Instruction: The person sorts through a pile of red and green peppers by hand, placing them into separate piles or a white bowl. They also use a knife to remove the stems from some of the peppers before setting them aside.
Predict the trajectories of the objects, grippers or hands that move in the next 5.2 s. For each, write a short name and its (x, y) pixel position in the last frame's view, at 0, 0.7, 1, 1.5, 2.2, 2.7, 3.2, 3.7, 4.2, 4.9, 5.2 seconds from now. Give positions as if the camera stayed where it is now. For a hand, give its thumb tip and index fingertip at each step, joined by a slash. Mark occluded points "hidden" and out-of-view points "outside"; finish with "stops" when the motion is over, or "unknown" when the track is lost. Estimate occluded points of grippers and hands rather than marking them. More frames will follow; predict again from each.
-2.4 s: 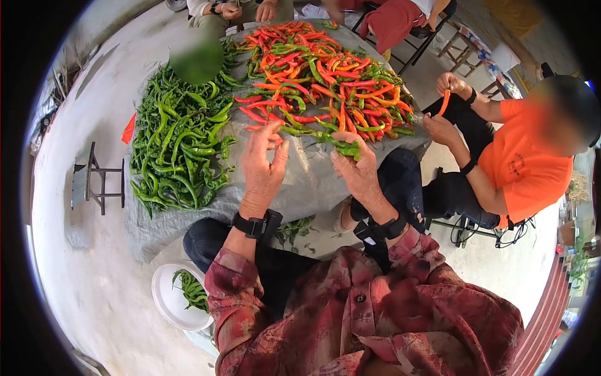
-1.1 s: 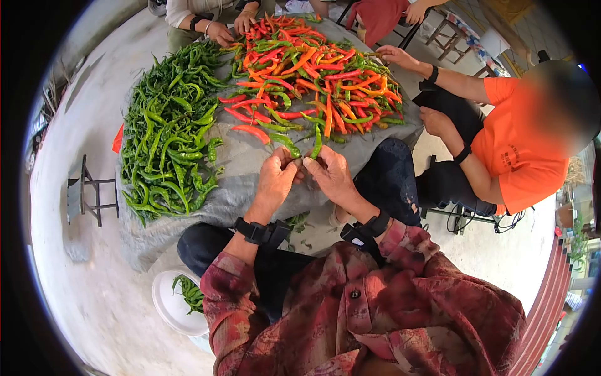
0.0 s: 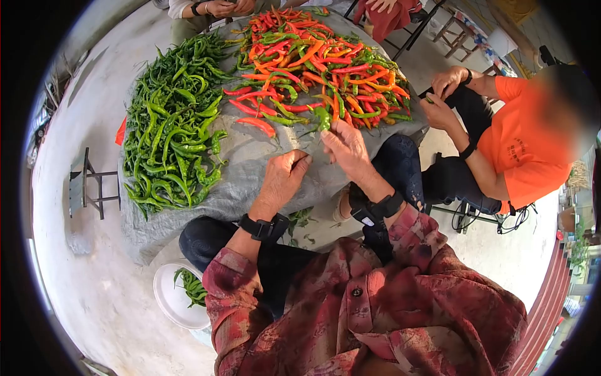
yellow-green pepper: hidden hidden (292, 120) (283, 144) (290, 135) (307, 119) (307, 119) (307, 119) (307, 119) hidden hidden
slim green pepper: (280, 120) (280, 120) (280, 120) (280, 120) (281, 132) (281, 138) (311, 130) (309, 133) hidden hidden hidden
red pepper: (257, 124) (257, 124) (257, 124) (257, 124) (257, 124) (251, 129) (270, 138) (258, 127) (297, 124) (338, 122) (332, 124)
long red pepper: (300, 107) (300, 107) (300, 107) (300, 107) (300, 107) (300, 107) (300, 107) (300, 107) (300, 107) (300, 107) (310, 121)
left hand: (309, 160)/(307, 160) (298, 151)/(297, 152) (285, 144)/(285, 145) (274, 131)/(279, 140) (280, 135)/(285, 140) (286, 147)/(278, 137) (303, 163)/(299, 148) (278, 145)/(280, 133) (297, 150)/(290, 141) (290, 114)/(289, 106) (299, 132)/(295, 128)
right hand: (323, 132)/(323, 138) (295, 127)/(293, 112) (303, 137)/(302, 132) (315, 145)/(316, 144) (313, 155)/(318, 152) (322, 148)/(323, 142) (305, 150)/(312, 158) (314, 147)/(321, 144) (303, 149)/(303, 154) (329, 146)/(337, 136) (328, 149)/(336, 135)

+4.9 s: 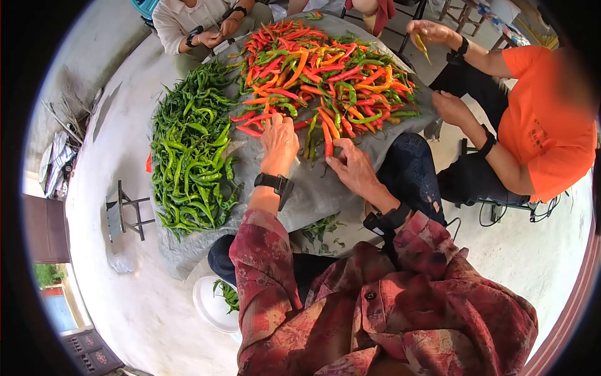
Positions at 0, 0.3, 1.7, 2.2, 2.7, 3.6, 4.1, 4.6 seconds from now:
long red pepper: (302, 124) (310, 137) (336, 142) (341, 115) (344, 120) stops
small red pepper: hidden hidden (292, 143) (292, 143) (312, 150) hidden hidden hidden
orange-red pepper: hidden hidden hidden hidden hidden (270, 126) (299, 152) (305, 152)
red pepper: hidden hidden (264, 142) (264, 142) (264, 142) (260, 130) (281, 157) (283, 161)
red pepper: hidden hidden (247, 136) (247, 136) (247, 136) (250, 128) (272, 142) (268, 149)
left hand: (292, 132)/(289, 124) (302, 149)/(297, 146) (314, 166)/(315, 163) (299, 161)/(289, 157) (302, 158)/(306, 156) (275, 149)/(267, 135) (284, 162)/(277, 159) (297, 169)/(294, 169)
right hand: (330, 159)/(338, 148) (330, 162)/(336, 147) (320, 156)/(320, 155) (344, 126)/(351, 117) (315, 157)/(316, 164) (330, 151)/(333, 141) (318, 170)/(318, 165) (309, 164)/(309, 174)

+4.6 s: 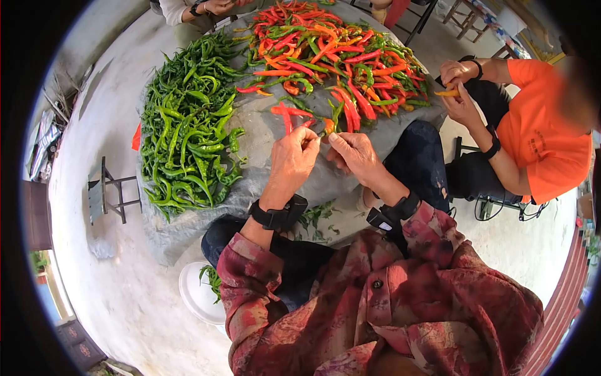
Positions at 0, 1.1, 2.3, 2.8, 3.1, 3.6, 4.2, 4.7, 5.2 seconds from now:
orange-red pepper: (328, 126) (323, 97) hidden hidden hidden hidden hidden hidden hidden
light green pepper: hidden hidden hidden (305, 120) (304, 132) stops
bunch of green peppers: hidden hidden hidden hidden hidden hidden (280, 85) (300, 84) (352, 117)
left hand: (317, 142)/(313, 143) (290, 124)/(283, 119) (312, 99)/(302, 80) (282, 110)/(292, 89) (264, 90)/(257, 85) (268, 90)/(264, 87) (270, 101)/(271, 93) (295, 106)/(291, 98) (338, 139)/(337, 129)
right hand: (331, 138)/(327, 150) (381, 111)/(385, 102) (345, 167)/(342, 159) (341, 168)/(339, 162) (341, 168)/(339, 162) (340, 168)/(337, 161) (339, 167)/(338, 161) (340, 168)/(339, 164) (364, 137)/(353, 133)

